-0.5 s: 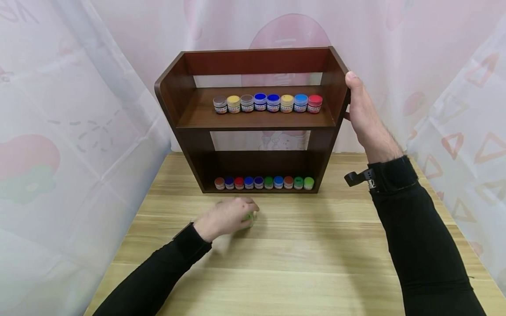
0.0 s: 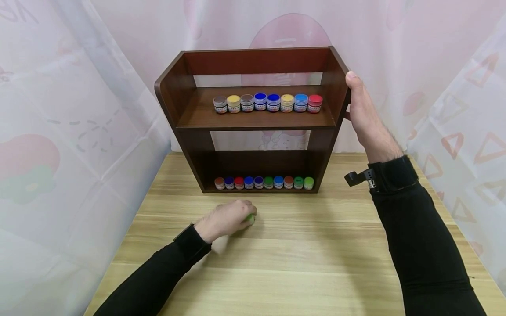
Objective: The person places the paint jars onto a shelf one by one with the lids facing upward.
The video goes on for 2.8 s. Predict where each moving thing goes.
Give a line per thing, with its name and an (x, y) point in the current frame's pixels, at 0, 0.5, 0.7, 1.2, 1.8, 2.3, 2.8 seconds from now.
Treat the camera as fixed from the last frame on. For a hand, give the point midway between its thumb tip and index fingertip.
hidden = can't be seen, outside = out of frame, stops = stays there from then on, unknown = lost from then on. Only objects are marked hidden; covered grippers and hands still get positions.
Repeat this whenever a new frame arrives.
light green paint jar: (249, 219) (243, 199) (238, 187) (226, 163) (212, 131) (209, 115) (207, 110)
left hand: (245, 219) (242, 200) (236, 188) (223, 164) (208, 131) (205, 111) (202, 105)

